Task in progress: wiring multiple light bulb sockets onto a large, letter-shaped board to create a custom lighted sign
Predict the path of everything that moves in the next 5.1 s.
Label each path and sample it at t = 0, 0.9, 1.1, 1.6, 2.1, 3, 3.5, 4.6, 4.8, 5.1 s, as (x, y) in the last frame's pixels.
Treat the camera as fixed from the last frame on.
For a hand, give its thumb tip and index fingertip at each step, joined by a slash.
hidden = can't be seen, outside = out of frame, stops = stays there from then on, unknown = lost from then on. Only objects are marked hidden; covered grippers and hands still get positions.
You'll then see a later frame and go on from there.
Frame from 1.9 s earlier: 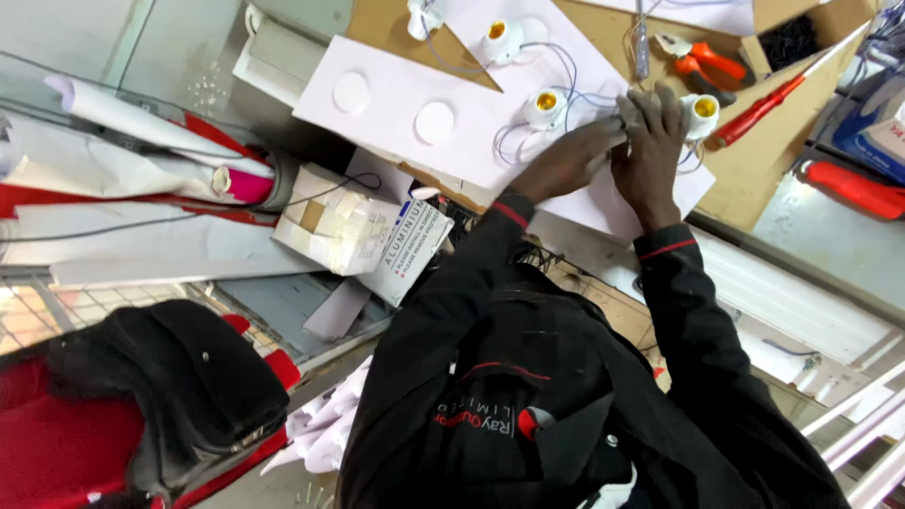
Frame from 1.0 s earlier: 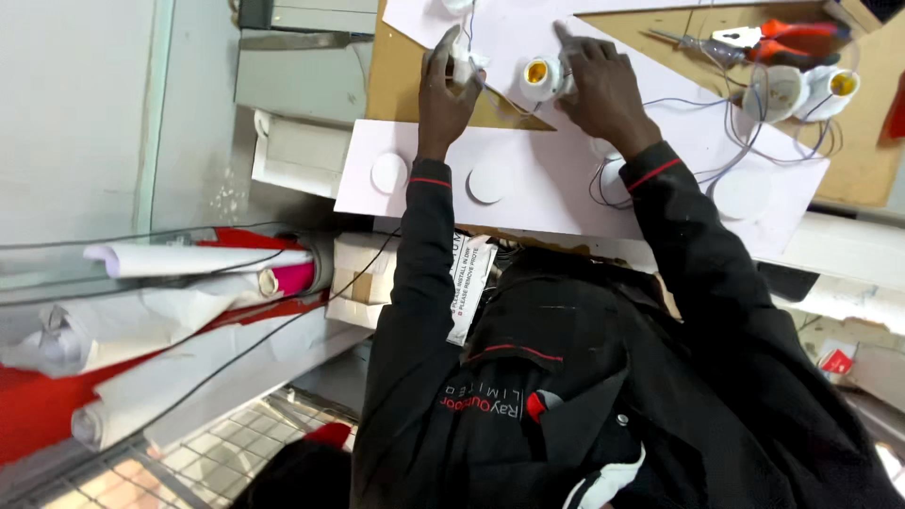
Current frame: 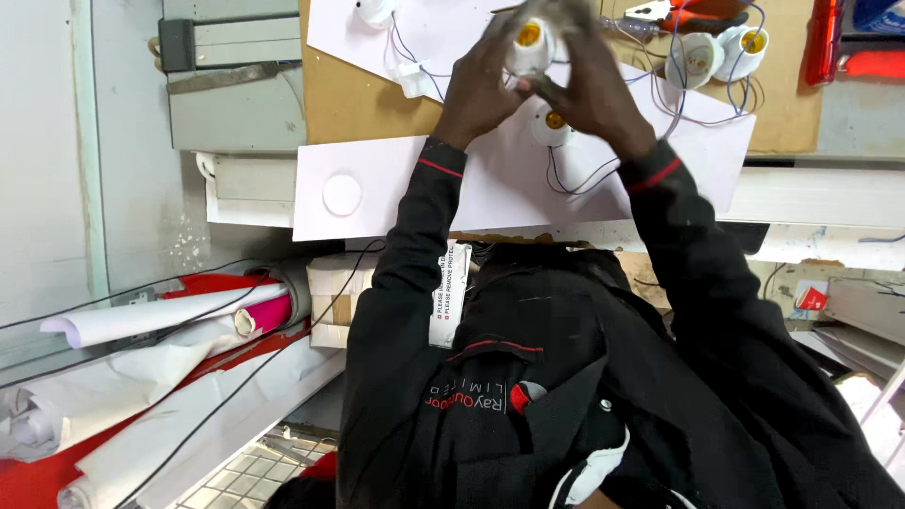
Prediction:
white bulb socket with brass insert: (529, 45) (551, 69) (575, 78) (580, 68) (613, 56) (580, 29) (578, 49) (565, 73) (565, 72) (556, 78)
thin blue wire: (702, 125) (702, 125) (702, 125) (702, 125) (702, 125) (659, 88) (624, 92) (497, 62) (497, 62) hidden
left hand: (526, 81)/(526, 6) (562, 104)/(549, 38) (586, 110)/(572, 38) (547, 88)/(563, 47) (561, 48)/(572, 38) (584, 63)/(577, 8) (594, 62)/(579, 12) (586, 80)/(561, 36) (582, 77)/(562, 34) (557, 70)/(556, 38)
right hand: (521, 80)/(537, 28) (725, 108)/(726, 97) (610, 126)/(621, 45) (578, 99)/(585, 42) (582, 88)/(594, 43) (622, 63)/(631, 50) (604, 68)/(606, 58) (590, 55)/(582, 60) (574, 51)/(585, 72) (575, 62)/(571, 60)

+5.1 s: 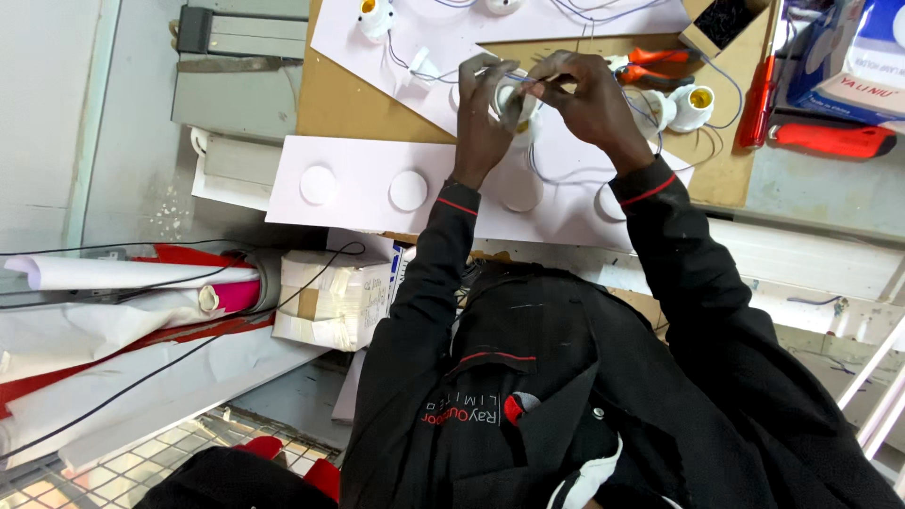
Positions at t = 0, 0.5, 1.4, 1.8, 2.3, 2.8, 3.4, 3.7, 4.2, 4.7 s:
white bulb socket with brass insert: (512, 99) (501, 90) (517, 117) (517, 120) (518, 116) (518, 116) (596, 89) (607, 88) (594, 77) (586, 77)
white bulb socket with brass insert: (525, 130) (525, 130) (525, 130) (525, 130) (525, 130) (525, 130) (525, 130) (577, 129) (600, 156) (600, 156)
thin blue wire: hidden hidden (475, 77) (454, 96) (446, 91) (443, 88) (472, 90) (503, 83) (503, 83) (453, 57)
left hand: (516, 94)/(515, 65) (518, 99)/(498, 61) (503, 108)/(500, 99) (505, 101)/(496, 85) (488, 81)/(497, 90) (487, 70)/(494, 73) (511, 123)/(512, 96) (578, 152)/(566, 121) (574, 154)/(560, 144) (440, 70)/(397, 44)
right hand: (528, 87)/(525, 85) (507, 97)/(528, 116) (535, 116)/(561, 131) (528, 111)/(544, 125) (504, 125)/(518, 76) (510, 146)/(508, 83) (608, 52)/(577, 82) (619, 53)/(606, 78) (587, 83)/(597, 49) (453, 79)/(456, 60)

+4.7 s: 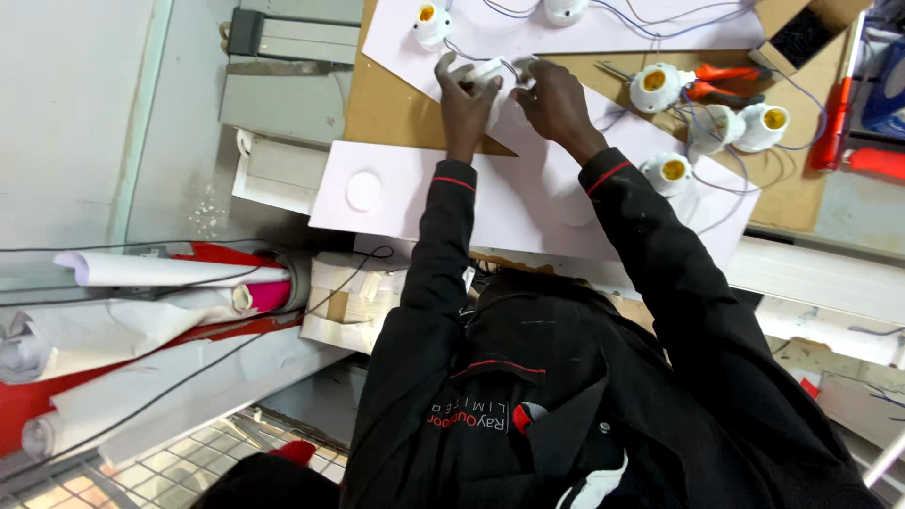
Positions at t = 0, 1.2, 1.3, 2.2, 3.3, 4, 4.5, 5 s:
white bulb socket with brass insert: (485, 75) (500, 100) (505, 93) (483, 87) (437, 1) outside (446, 10) (443, 4)
thin blue wire: (515, 69) (505, 80) (505, 80) hidden hidden hidden hidden (540, 94)
left hand: (498, 81)/(456, 54) (489, 84)/(498, 66) (478, 90)/(494, 76) (511, 128)/(516, 76) (491, 76)/(497, 75) (494, 79)/(497, 70) (500, 90)/(507, 68) (514, 117)/(520, 64)
right hand: (514, 91)/(517, 73) (550, 104)/(566, 117) (555, 104)/(557, 92) (540, 117)/(560, 118) (524, 121)/(540, 64) (518, 118)/(536, 72) (508, 123)/(539, 84) (535, 110)/(544, 98)

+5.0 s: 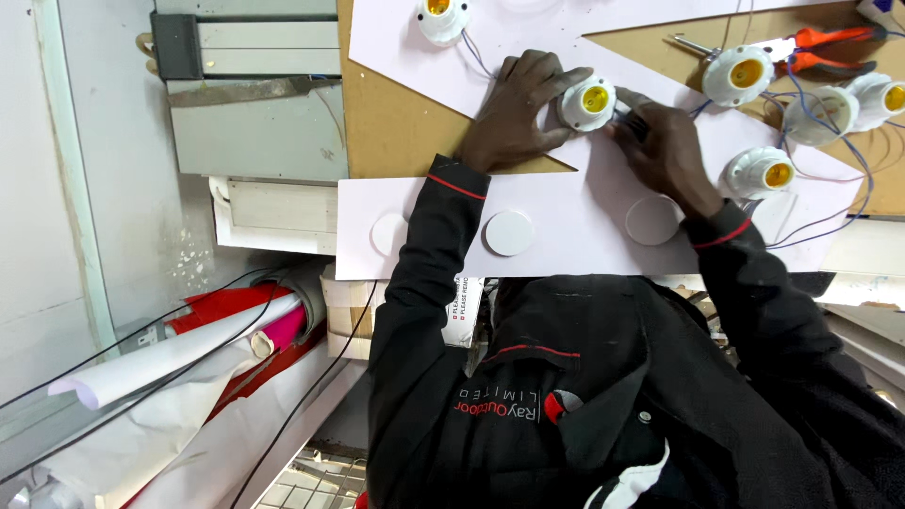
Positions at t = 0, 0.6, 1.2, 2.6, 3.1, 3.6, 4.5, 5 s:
white bulb socket with brass insert: (587, 103) (586, 107) (593, 105) (590, 112) (591, 111) (593, 104) (532, 82) (518, 97)
left hand: (582, 139)/(590, 74) (585, 143)/(582, 78) (589, 144)/(591, 80) (585, 147)/(588, 86) (592, 140)/(589, 88) (590, 137)/(589, 82) (555, 113)/(565, 60) (608, 113)/(608, 114)
right hand: (606, 125)/(616, 108) (616, 123)/(617, 106) (627, 125)/(624, 117) (622, 121)/(626, 120) (622, 123)/(623, 115) (618, 117)/(627, 119) (632, 118)/(633, 123) (636, 109)/(628, 105)

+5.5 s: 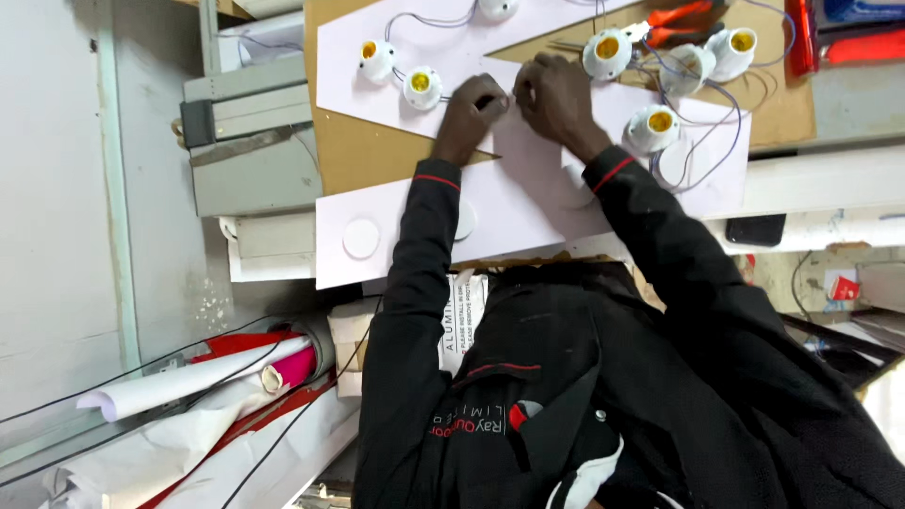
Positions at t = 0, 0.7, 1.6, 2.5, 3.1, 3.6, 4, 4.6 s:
orange-handled pliers: (662, 25) (651, 32) (635, 18) (628, 16) (533, 99) (504, 80) stops
thin blue wire: (512, 96) (521, 64) (522, 64) (519, 64) (500, 64) (495, 81) (489, 83) (517, 55)
left hand: (505, 103)/(503, 108) (492, 83)/(492, 85) (489, 80)/(491, 82) (494, 82)/(495, 82) (483, 77)/(483, 79) (473, 67)/(476, 71) (462, 69)/(465, 69) (478, 80)/(483, 78)
right hand: (525, 86)/(522, 90) (642, 30)/(656, 22) outside outside (511, 106)/(529, 103) (516, 95)/(525, 90) (524, 89)/(527, 84) (513, 95)/(521, 84)

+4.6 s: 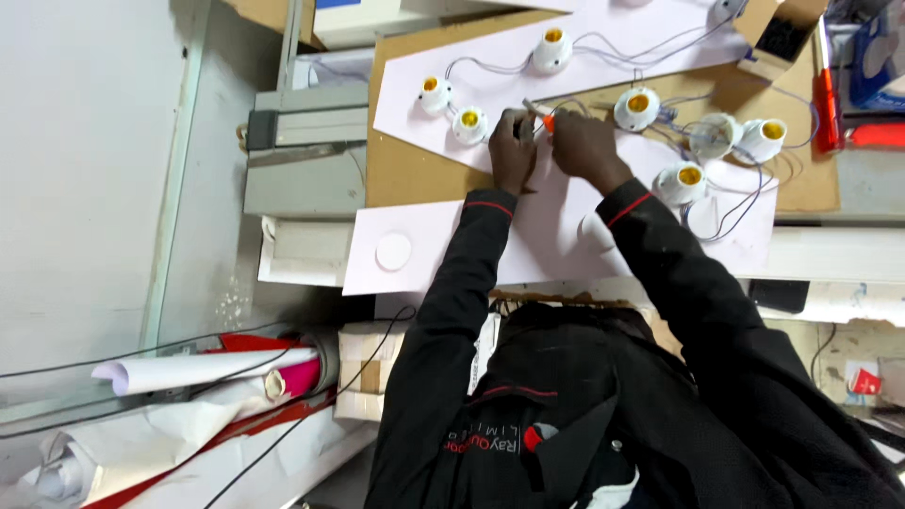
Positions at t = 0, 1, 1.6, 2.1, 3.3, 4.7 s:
right hand: (553, 139)/(562, 130) (546, 143)/(556, 127) (541, 133)/(540, 118) (556, 139)/(561, 135) (552, 150)/(551, 144) (553, 133)/(551, 116)

